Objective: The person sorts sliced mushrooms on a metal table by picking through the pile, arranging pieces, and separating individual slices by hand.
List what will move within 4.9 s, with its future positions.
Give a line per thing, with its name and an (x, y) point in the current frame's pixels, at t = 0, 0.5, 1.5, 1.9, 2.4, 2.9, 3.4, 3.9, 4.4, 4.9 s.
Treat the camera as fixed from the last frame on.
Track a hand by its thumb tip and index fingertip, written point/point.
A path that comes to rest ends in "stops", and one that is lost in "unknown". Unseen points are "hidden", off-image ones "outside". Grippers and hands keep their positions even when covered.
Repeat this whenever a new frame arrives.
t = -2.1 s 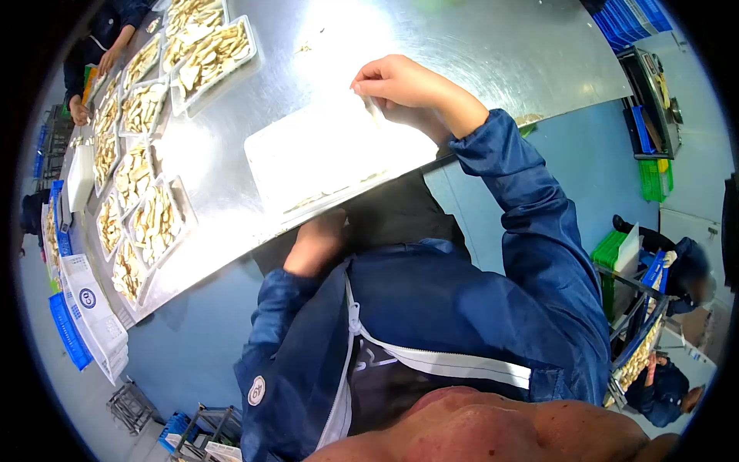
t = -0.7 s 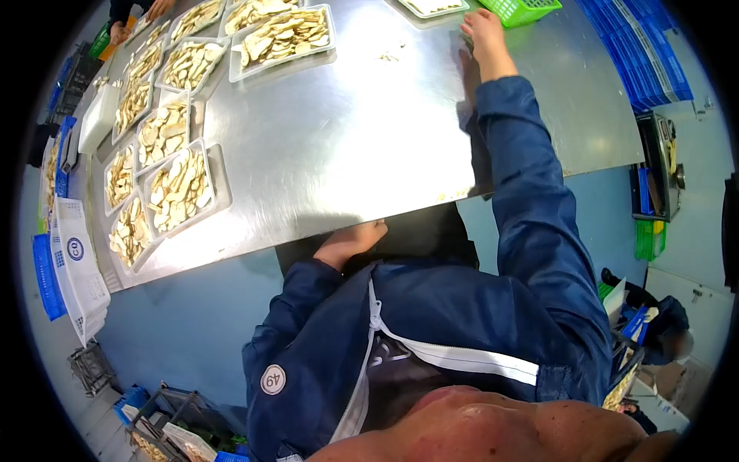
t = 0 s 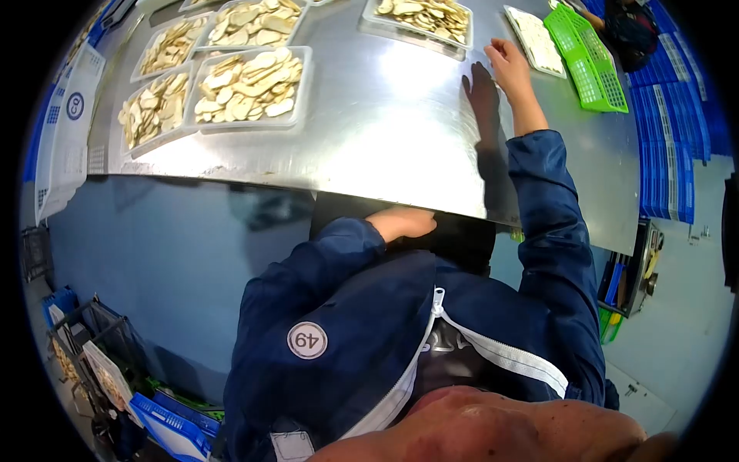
clear ribbed plastic tray: (248, 87) (248, 87) (437, 144) (445, 150) (478, 73) (488, 65) (493, 69) (502, 78) (513, 86) (525, 104)
left hand: (433, 221)/(427, 220) (431, 227)/(426, 219) (407, 266)/(418, 258) (387, 130)/(371, 104) (459, 55)/(440, 26) (451, 45)/(441, 25) (459, 47)/(450, 26) (460, 50)/(455, 28) (476, 58)/(478, 46) (487, 74)/(492, 61)
right hand: (487, 47)/(491, 41) (415, 44)/(413, 43) (500, 170)/(498, 178) (507, 162)/(502, 160) (535, 104)/(531, 100) (537, 97)/(535, 92) (544, 101)/(543, 96) (547, 106)/(549, 105) (551, 113)/(557, 110) (566, 131)/(575, 130)

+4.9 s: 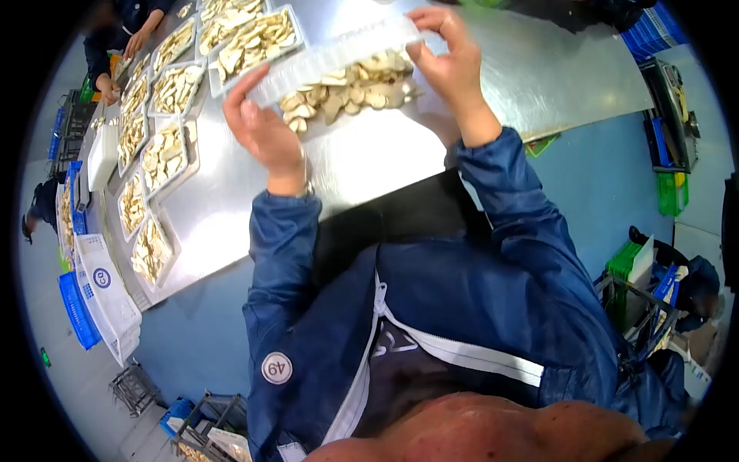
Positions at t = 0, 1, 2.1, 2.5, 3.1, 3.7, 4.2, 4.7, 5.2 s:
clear ribbed plastic tray: (335, 60) (379, 183) stops
left hand: (244, 101)/(255, 74) (289, 237)/(276, 192) (222, 99)/(219, 90) (220, 100)/(216, 91) (229, 101)/(225, 91) (227, 99)/(228, 90) stops
right hand: (411, 36)/(418, 25) (466, 169)/(469, 157) (309, 126)/(313, 120) (292, 135)/(299, 129) (465, 85)/(471, 82) (307, 115)/(318, 105) (311, 119)/(317, 111) (311, 127)/(316, 117) (310, 116)/(315, 111)

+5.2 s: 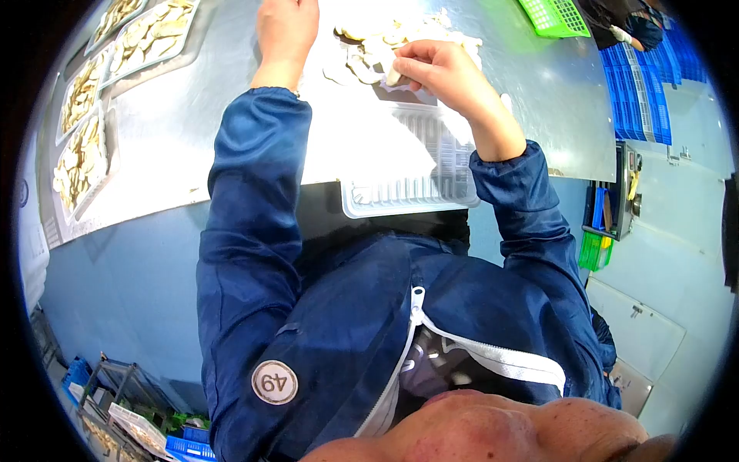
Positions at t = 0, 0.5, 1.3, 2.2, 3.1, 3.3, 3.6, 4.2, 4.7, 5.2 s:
clear tray of mushroom slices: hidden hidden hidden outside (553, 89) (594, 53) stops
clear tray of mushroom slices: hidden hidden hidden hidden outside outside outside outside (541, 62) (581, 96)
left hand: outside outside (323, 1)/outside outside outside (279, 2)/outside (285, 0)/outside stops
right hand: (396, 62)/(393, 61) (375, 58)/(383, 53) (381, 41)/(388, 25) outside (580, 126)/(579, 129) (593, 140)/(588, 150) outside outside (564, 104)/(560, 106) (590, 129)/(584, 128)

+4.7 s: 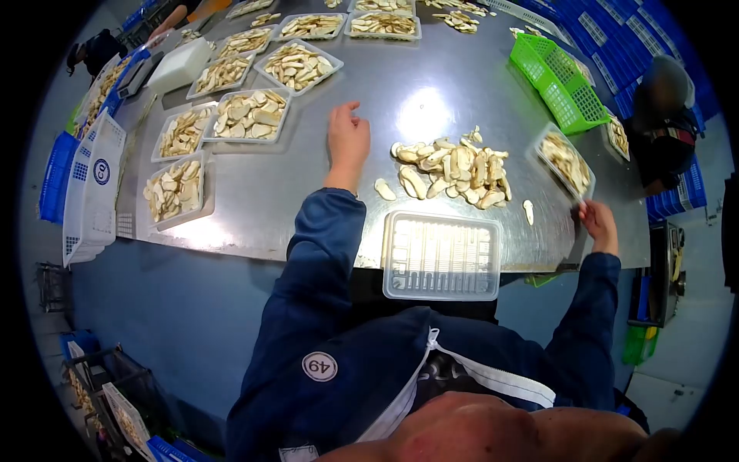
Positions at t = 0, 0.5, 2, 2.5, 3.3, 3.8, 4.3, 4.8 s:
clear tray of mushroom slices: (563, 162) (605, 186) (615, 175) stops
clear tray of mushroom slices: (298, 66) (298, 66) (551, 147) (595, 183) (594, 171) stops
clear tray of mushroom slices: (248, 115) (248, 115) (248, 115) (248, 115) (250, 116) (354, 78) (475, 58) (474, 52)
left hand: (359, 120)/(357, 105) (357, 119)/(356, 106) (345, 113)/(345, 102) (345, 115)/(347, 104) (380, 130)/(375, 123) (378, 124)/(382, 118) (379, 122)/(383, 115) (381, 120)/(380, 112)
right hand: (588, 198)/(584, 201) (616, 217)/(612, 218) (585, 169)/(584, 173) (615, 212)/(612, 210) (286, 114)/(293, 117) (391, 84)/(390, 83) (511, 79)/(507, 74) (259, 132)/(261, 127)

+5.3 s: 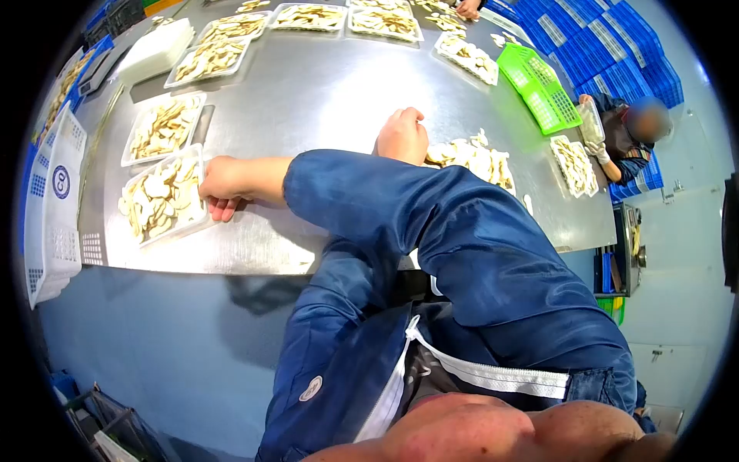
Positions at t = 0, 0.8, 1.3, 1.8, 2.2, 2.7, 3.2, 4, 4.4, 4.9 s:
clear tray of mushroom slices: (164, 196) (444, 78) stops
clear tray of mushroom slices: (164, 127) (164, 127) (164, 127) (164, 127) (164, 127) (164, 127) (163, 129) (281, 84) (316, 61) (313, 60)
left hand: (416, 125)/(418, 120) (425, 130)/(426, 123) (409, 124)/(410, 115) (404, 126)/(406, 118) (402, 124)/(404, 116) (284, 155)/(274, 138) (156, 151)/(155, 151) (281, 101)/(285, 102) (325, 85)/(323, 85) (353, 290)/(358, 293)
right hand: (205, 196)/(212, 207) (479, 97)/(475, 103) (519, 153)/(514, 152) (537, 172)/(533, 169) (535, 171)/(531, 169) (535, 172)/(533, 169) (532, 172)/(529, 167) (534, 172)/(532, 167) stops

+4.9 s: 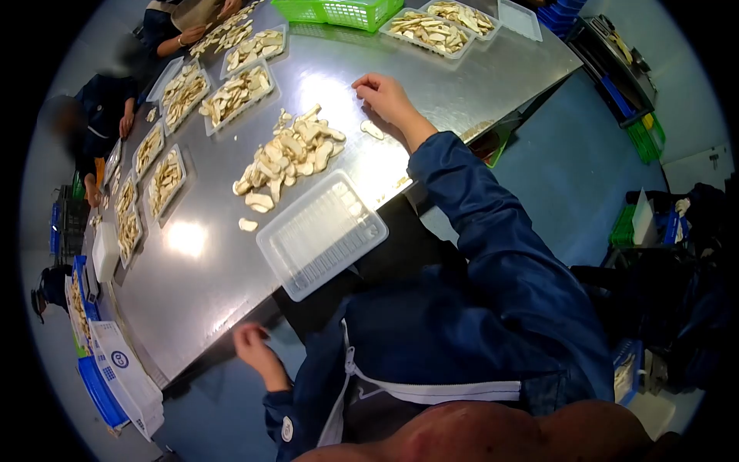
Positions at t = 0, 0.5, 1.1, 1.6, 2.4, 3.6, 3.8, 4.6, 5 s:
clear ribbed plastic tray: (322, 234) (322, 234) (322, 234) (322, 234) (322, 234) (322, 234) (319, 231) (292, 195) (314, 218)
left hand: (249, 327)/(255, 327) (339, 382)/(340, 382) (342, 434)/(345, 428) (363, 434)/(365, 428) (358, 443)/(363, 436) (280, 284)/(259, 267) (275, 270)/(260, 251) (249, 222)/(242, 208) (250, 241)/(243, 230)
right hand: (358, 92)/(354, 90) (371, 128)/(367, 126) (505, 324)/(505, 317) (494, 321)/(493, 314) (493, 318)/(492, 314) (369, 199)/(368, 177) (360, 199)/(356, 174) (323, 149)/(316, 132) (347, 176)/(341, 157)

